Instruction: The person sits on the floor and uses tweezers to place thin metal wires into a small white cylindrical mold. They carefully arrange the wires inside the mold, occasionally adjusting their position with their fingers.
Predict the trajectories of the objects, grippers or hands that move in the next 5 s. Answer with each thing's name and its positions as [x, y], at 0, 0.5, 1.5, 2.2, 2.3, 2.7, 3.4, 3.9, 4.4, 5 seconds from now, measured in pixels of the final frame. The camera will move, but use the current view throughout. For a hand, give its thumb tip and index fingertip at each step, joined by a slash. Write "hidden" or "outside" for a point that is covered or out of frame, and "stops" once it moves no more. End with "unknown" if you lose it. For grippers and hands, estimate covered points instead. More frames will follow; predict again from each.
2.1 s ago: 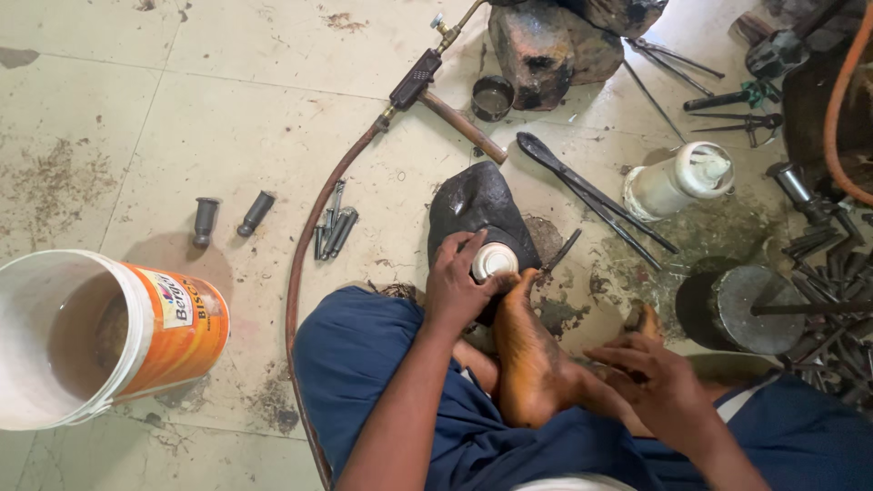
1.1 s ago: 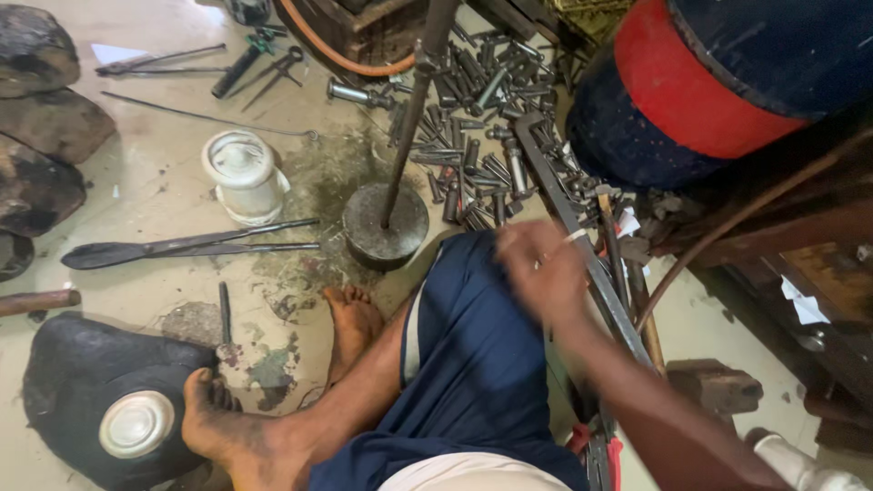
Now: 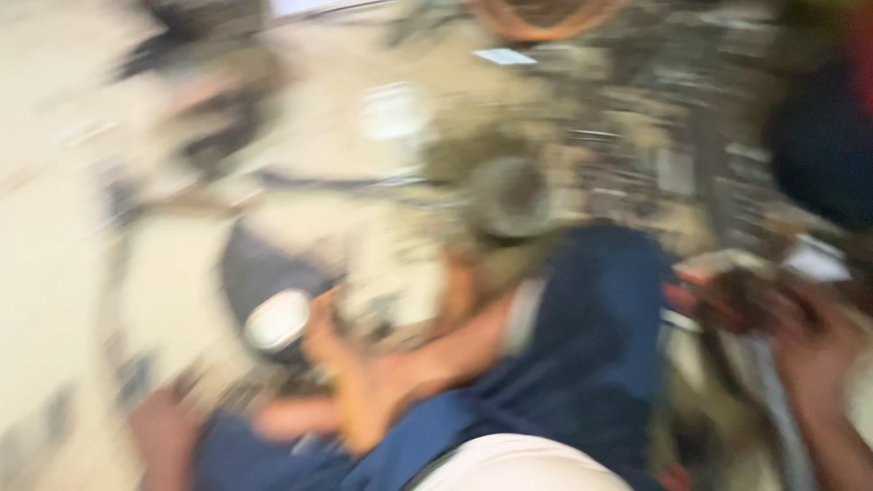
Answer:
metal tweezer-like divider: [391, 46] [391, 46] [379, 32] [397, 52] [409, 52] [380, 122] [297, 329] [236, 350] [219, 348] [189, 348]
small white cylindrical mold: [278, 321] [278, 321] [278, 321] [278, 321] [278, 321] [278, 321] [254, 324] [270, 316] [270, 315] [256, 317]
thin metal punch: hidden hidden [175, 402] [183, 391] [181, 387] [142, 382] [120, 428] stops
left hand: [236, 368]/[234, 349] [136, 430]/[146, 430] [145, 405]/[138, 404] [158, 398]/[151, 396] [153, 397]/[147, 396] [123, 383]/[122, 386] [239, 376]/[185, 344] [246, 370]/[201, 335] [245, 371]/[199, 334] [214, 359]/[178, 347]
right hand: [774, 299]/[776, 291] [518, 331]/[531, 293] [393, 14]/[386, 3] [417, 64]/[394, 31] [418, 72]/[403, 41] outside [299, 354]/[269, 328] [222, 371]/[209, 330] [206, 368]/[194, 326] [165, 364]/[164, 332]

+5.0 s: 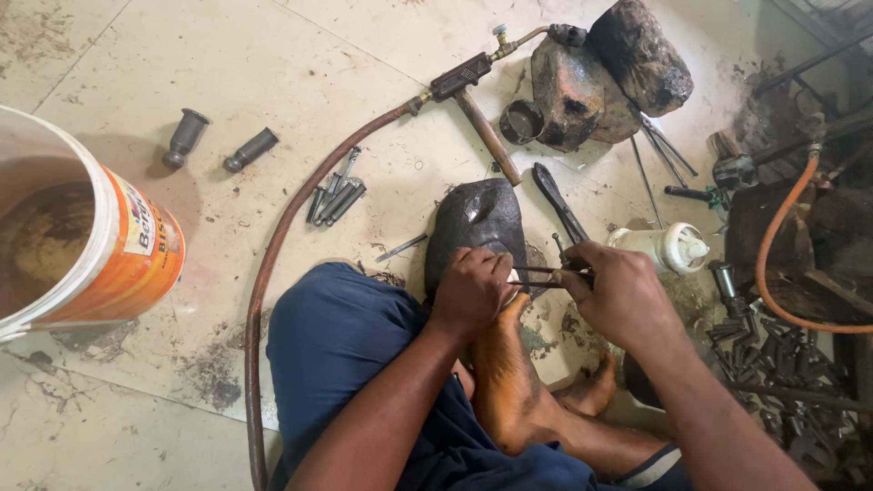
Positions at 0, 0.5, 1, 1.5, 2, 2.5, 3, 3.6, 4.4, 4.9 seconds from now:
right hand: [562, 278]/[569, 259] [560, 281]/[580, 247] [560, 282]/[584, 262] [560, 280]/[578, 248] [559, 271]/[566, 260] [560, 269]/[569, 260] [557, 265]/[566, 262] [556, 269]/[567, 266] [539, 276]/[570, 253] [544, 279]/[564, 258]

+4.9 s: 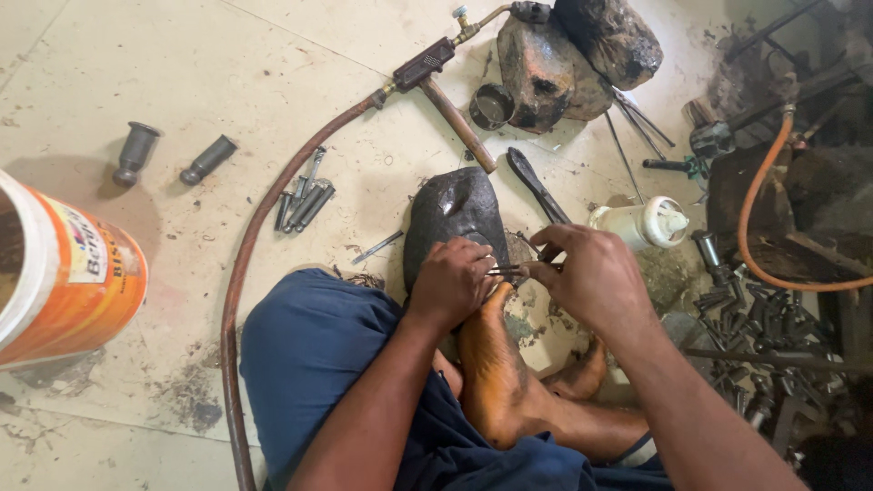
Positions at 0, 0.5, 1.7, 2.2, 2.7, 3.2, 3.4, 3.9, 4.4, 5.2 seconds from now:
metal tweezer-like divider: [524, 270] [523, 271] [523, 250] [541, 281] [523, 275] [505, 266] [492, 266] [535, 259] [584, 334] [563, 377]
left hand: [492, 279]/[491, 258] [478, 300]/[479, 245] [476, 295]/[477, 241] [477, 297]/[480, 235] [480, 298]/[481, 234] [480, 295]/[481, 236] [483, 295]/[481, 236] [480, 298]/[481, 237] [478, 311]/[491, 237] [479, 303]/[477, 248]
right hand: [523, 274]/[543, 251] [534, 283]/[531, 263] [533, 248]/[539, 225] [550, 282]/[565, 273] [545, 298]/[536, 287] [540, 277]/[519, 275] [516, 261]/[503, 260] [554, 254]/[560, 245] [610, 345]/[606, 332] [576, 390]/[585, 376]

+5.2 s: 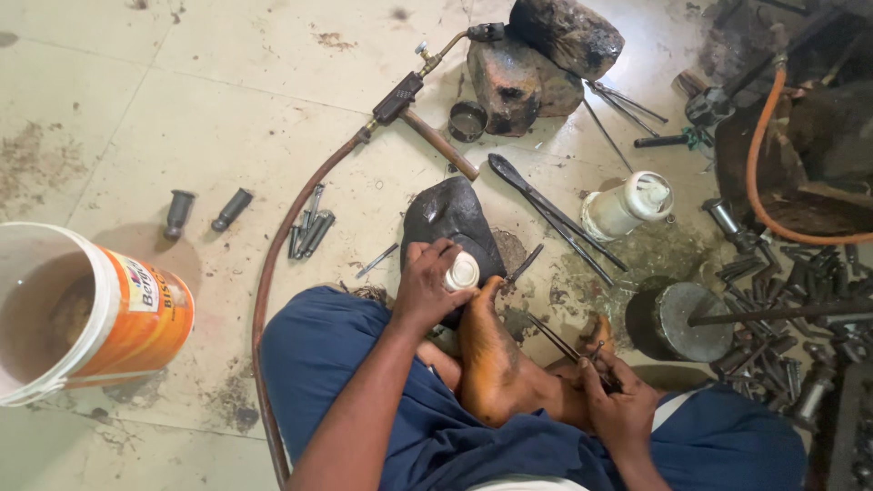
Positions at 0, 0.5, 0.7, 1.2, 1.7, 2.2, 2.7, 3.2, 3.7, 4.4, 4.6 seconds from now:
metal tweezer-like divider: [573, 353] [579, 325] [540, 296] [514, 283] [501, 269] [482, 263] [473, 261] [523, 272] [566, 273] [509, 263] [504, 260]
left hand: [473, 295]/[458, 245] [466, 309]/[470, 249] [470, 310]/[466, 255] [472, 306]/[471, 253] [473, 306]/[471, 255] [472, 297]/[469, 252] [472, 293]/[469, 248] [472, 294]/[469, 249] [483, 277]/[452, 234] [473, 289]/[449, 236] [473, 288]/[450, 236]
right hand: [587, 363]/[596, 349] [594, 341]/[603, 316] [552, 308]/[556, 277] [527, 292]/[529, 264] [510, 274]/[507, 253] [504, 272]/[489, 262] [497, 259]/[483, 251] [541, 267]/[548, 263] [584, 277]/[590, 259] [519, 268]/[521, 240] [516, 268]/[518, 238]

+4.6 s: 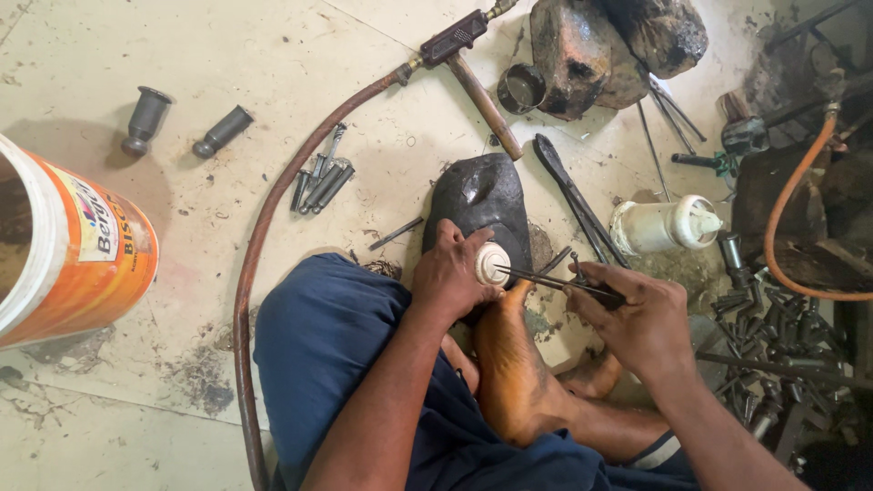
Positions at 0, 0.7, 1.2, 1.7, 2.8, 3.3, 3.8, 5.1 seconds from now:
metal tweezer-like divider: [559, 282] [545, 264] [534, 256] [552, 243] [589, 274] [565, 273] [557, 261] [549, 234]
right hand: [572, 295]/[581, 263] [552, 273]/[550, 256] [560, 265]/[546, 257] [573, 240]/[577, 223] [596, 284]/[608, 257] [579, 284]/[589, 250] [567, 268]/[569, 243] [560, 231]/[563, 208]

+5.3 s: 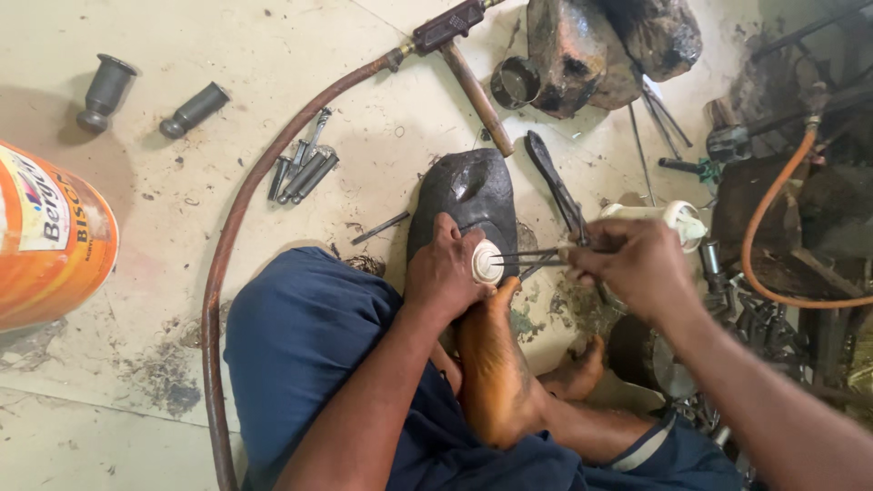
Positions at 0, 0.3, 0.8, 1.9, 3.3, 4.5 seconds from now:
metal tweezer-like divider: [552, 256] [555, 294] [587, 365] [646, 296] [578, 292] [564, 292]
small white cylindrical mold: [486, 262] [485, 265] [486, 271] [455, 280] [470, 269] [479, 267]
left hand: [491, 291]/[477, 241] [490, 295]/[478, 241] [487, 304]/[479, 239] [456, 307]/[454, 252] [474, 300]/[468, 240] [489, 292]/[479, 236]
right hand: [575, 253]/[578, 241] [577, 295]/[574, 292] [601, 382]/[606, 359] [646, 318]/[647, 314] [561, 315]/[569, 300] [546, 314]/[560, 305]

